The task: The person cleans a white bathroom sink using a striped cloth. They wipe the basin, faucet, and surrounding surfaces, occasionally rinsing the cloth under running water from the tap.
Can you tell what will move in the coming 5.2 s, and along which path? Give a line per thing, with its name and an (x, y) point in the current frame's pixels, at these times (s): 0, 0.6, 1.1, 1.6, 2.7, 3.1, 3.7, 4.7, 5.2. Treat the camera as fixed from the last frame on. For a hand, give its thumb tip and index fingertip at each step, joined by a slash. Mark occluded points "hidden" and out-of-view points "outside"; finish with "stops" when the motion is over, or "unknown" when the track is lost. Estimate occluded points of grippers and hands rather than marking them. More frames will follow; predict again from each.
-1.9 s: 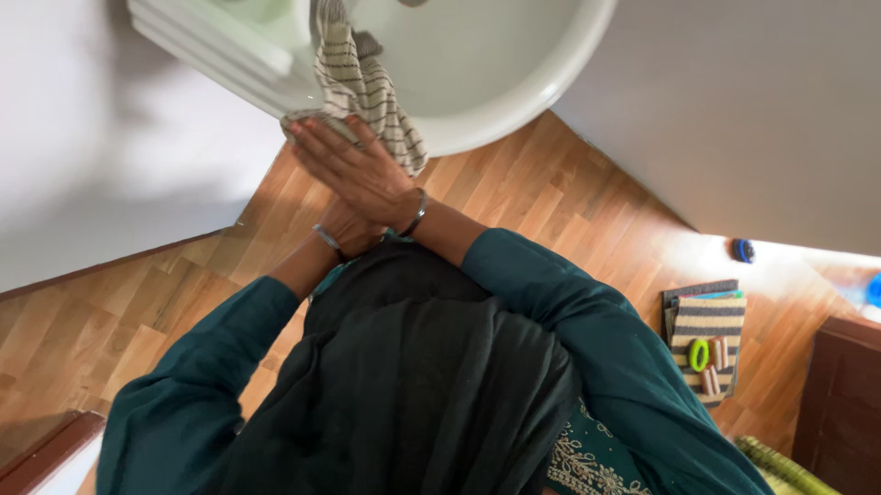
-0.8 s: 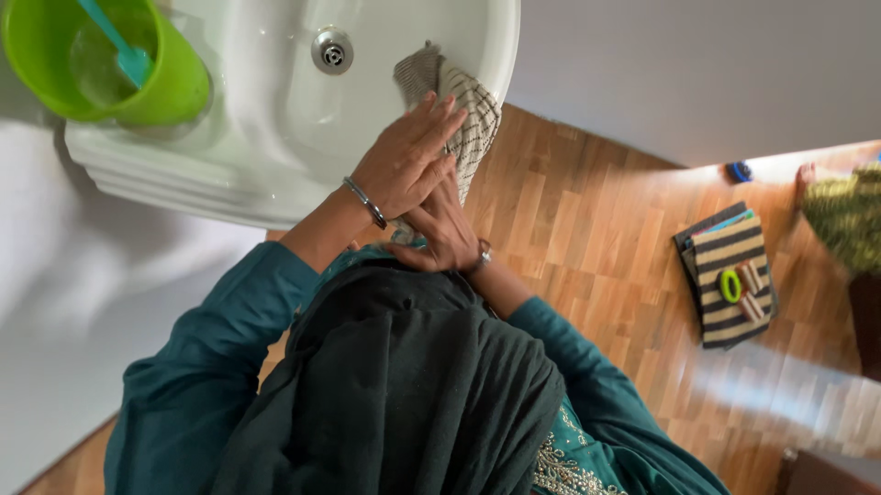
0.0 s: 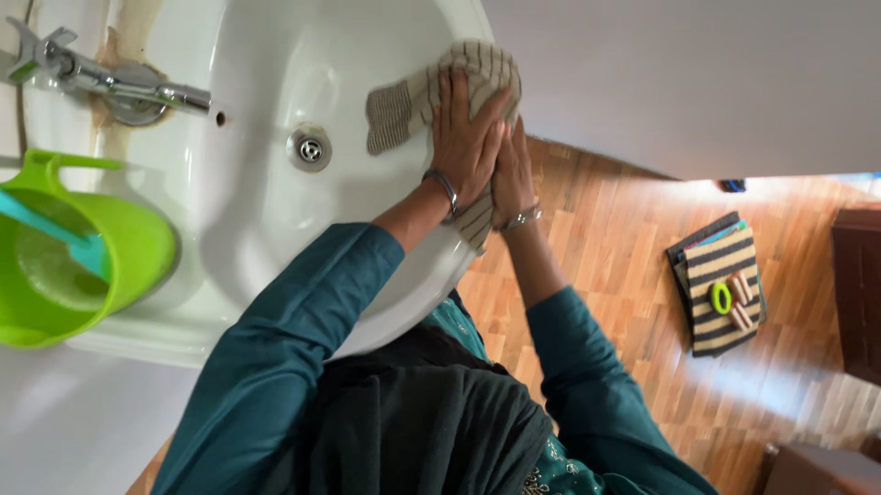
striped beige cloth: (454, 103) outside outside (294, 172) (331, 70) (377, 54) (339, 274) (363, 69) (358, 213)
left hand: (498, 125)/(507, 88) outside (300, 34)/(275, 5) (317, 228)/(282, 199) (357, 128)/(339, 97) (416, 108)/(400, 85) (349, 313)/(335, 324) (404, 125)/(380, 86) (396, 260)/(376, 227)
right hand: (506, 127)/(506, 106) outside (292, 20)/outside (318, 240)/(297, 204) (353, 112)/(329, 75) (408, 99)/(387, 56) (388, 321)/(354, 301) (400, 103)/(385, 46) (391, 248)/(374, 223)

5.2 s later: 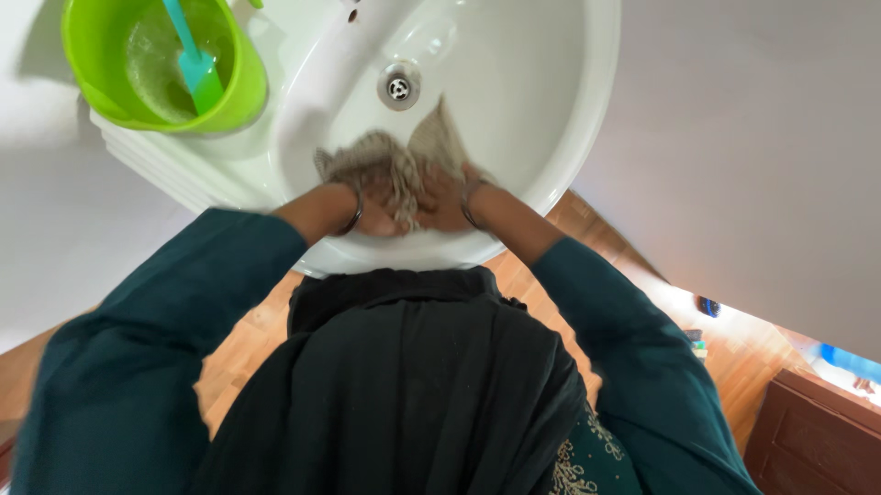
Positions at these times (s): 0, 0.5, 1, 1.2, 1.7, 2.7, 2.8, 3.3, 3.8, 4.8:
striped beige cloth: (403, 168) (489, 191) (540, 3) outside (415, 174) outside outside outside outside outside
left hand: (411, 231)/(408, 191) (484, 260)/(491, 224) (523, 61)/(541, 14) (475, 39)/outside (394, 224)/(386, 210) (619, 33)/outside outside outside outside outside
right hand: (413, 217)/(409, 186) (497, 241)/(504, 200) (560, 28)/outside (500, 1)/outside (401, 219)/(393, 183) outside outside outside outside outside

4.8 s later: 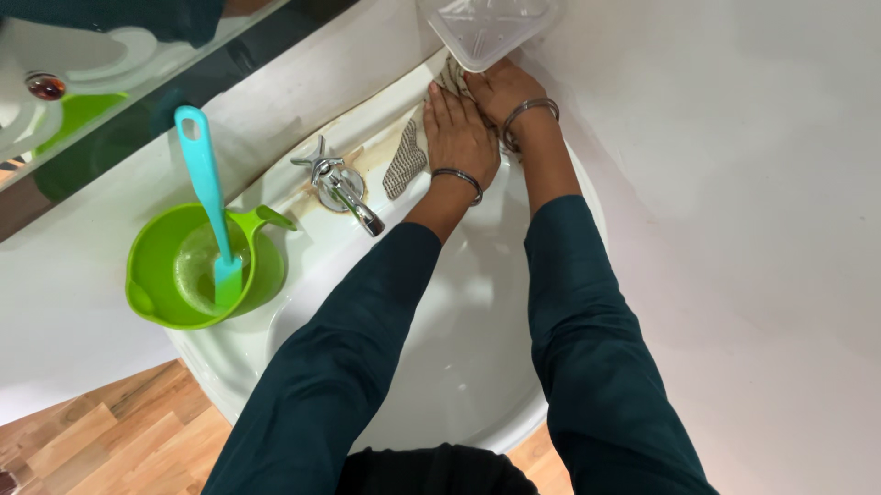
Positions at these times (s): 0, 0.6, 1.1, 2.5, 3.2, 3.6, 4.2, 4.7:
striped beige cloth: (449, 99) (480, 166) (537, 296) (243, 459) (227, 419) outside (341, 409) (429, 314)
left hand: (490, 132)/(461, 96) (537, 193)/(538, 148) (557, 369)/(574, 324) (184, 493)/(212, 473) (202, 472)/(200, 441) outside (305, 413)/(320, 381) (393, 327)/(419, 298)
right hand: (473, 70)/(482, 61) (554, 154)/(564, 138) (592, 317)/(593, 303) outside/(200, 486) (201, 482)/(163, 464) outside (289, 451)/(313, 407) (408, 335)/(432, 305)

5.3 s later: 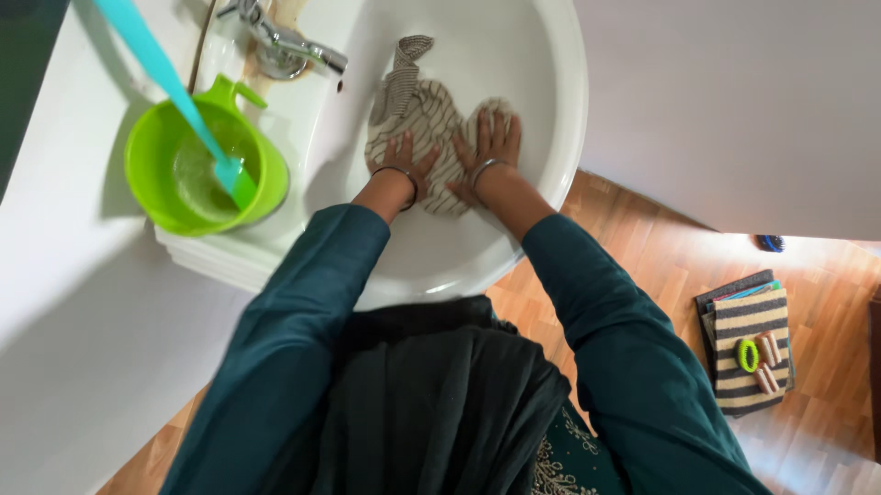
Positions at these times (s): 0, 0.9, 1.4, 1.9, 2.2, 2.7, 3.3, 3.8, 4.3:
striped beige cloth: (429, 131) (497, 204) (510, 7) (508, 17) (521, 73) (479, 250) (503, 135) (453, 26) (348, 121)
left hand: (423, 196)/(437, 150) (505, 263)/(517, 216) (515, 40)/outside (520, 26)/outside (517, 149)/(527, 99) (468, 319)/(458, 260) (494, 182)/(492, 141) (422, 84)/(415, 37) (371, 211)/(340, 179)
right hand: (445, 191)/(454, 136) (515, 237)/(522, 198) (537, 5)/outside outside (551, 119)/(582, 80) (489, 302)/(524, 262) (525, 146)/(542, 101) (449, 3)/outside (350, 164)/(320, 117)

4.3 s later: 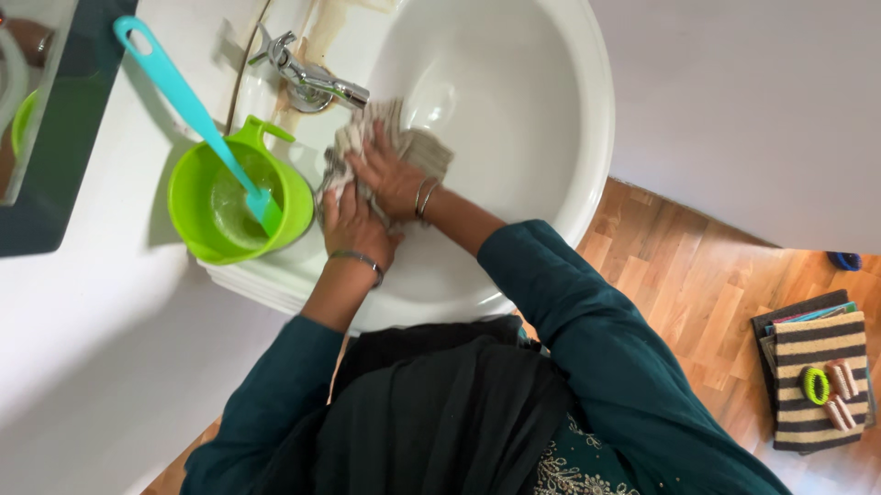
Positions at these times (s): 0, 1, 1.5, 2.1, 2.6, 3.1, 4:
striped beige cloth: (379, 154) (494, 141) (456, 190) (515, 257) (499, 82) outside outside
left hand: (400, 238)/(371, 208) (497, 224)/(493, 197) (465, 269)/(448, 243) (496, 326)/(501, 298) (504, 173)/(507, 140) (455, 22)/outside outside
right hand: (380, 192)/(354, 150) (482, 206)/(481, 152) (432, 251)/(416, 212) (500, 298)/(506, 273) (498, 141)/(494, 108) outside outside

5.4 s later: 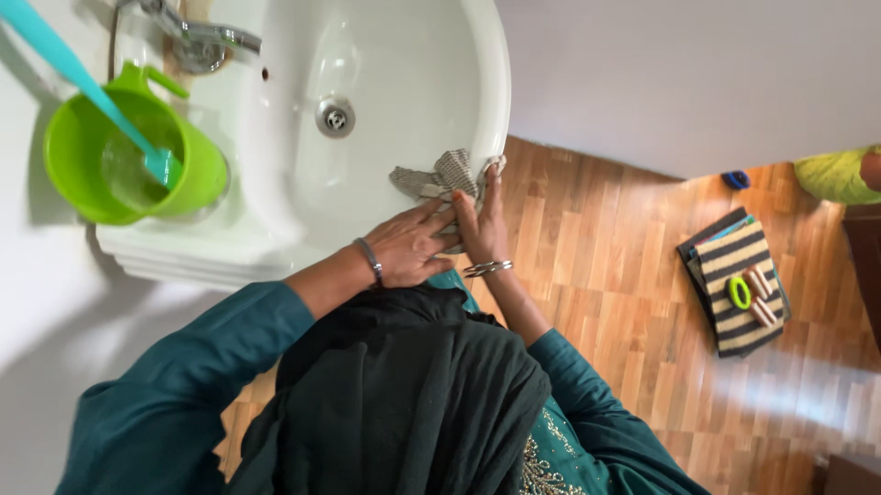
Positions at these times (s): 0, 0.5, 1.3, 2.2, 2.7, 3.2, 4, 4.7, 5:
striped beige cloth: (452, 179) (334, 233) (154, 207) (392, 204) (444, 83) outside (255, 37) (299, 216) (366, 227)
left hand: (454, 266)/(469, 240) (308, 287)/(313, 278) (186, 268)/(178, 261) (395, 243)/(402, 209) (468, 130)/(454, 99) outside (312, 145)/(270, 117) (347, 264)/(316, 252) (384, 266)/(388, 266)
right hand: (457, 195)/(493, 165) (344, 271)/(374, 214) (199, 252)/(186, 231) (419, 219)/(429, 180) (456, 74)/(461, 27) outside (237, 65)/(172, 19) (321, 253)/(280, 226) (387, 238)/(374, 227)

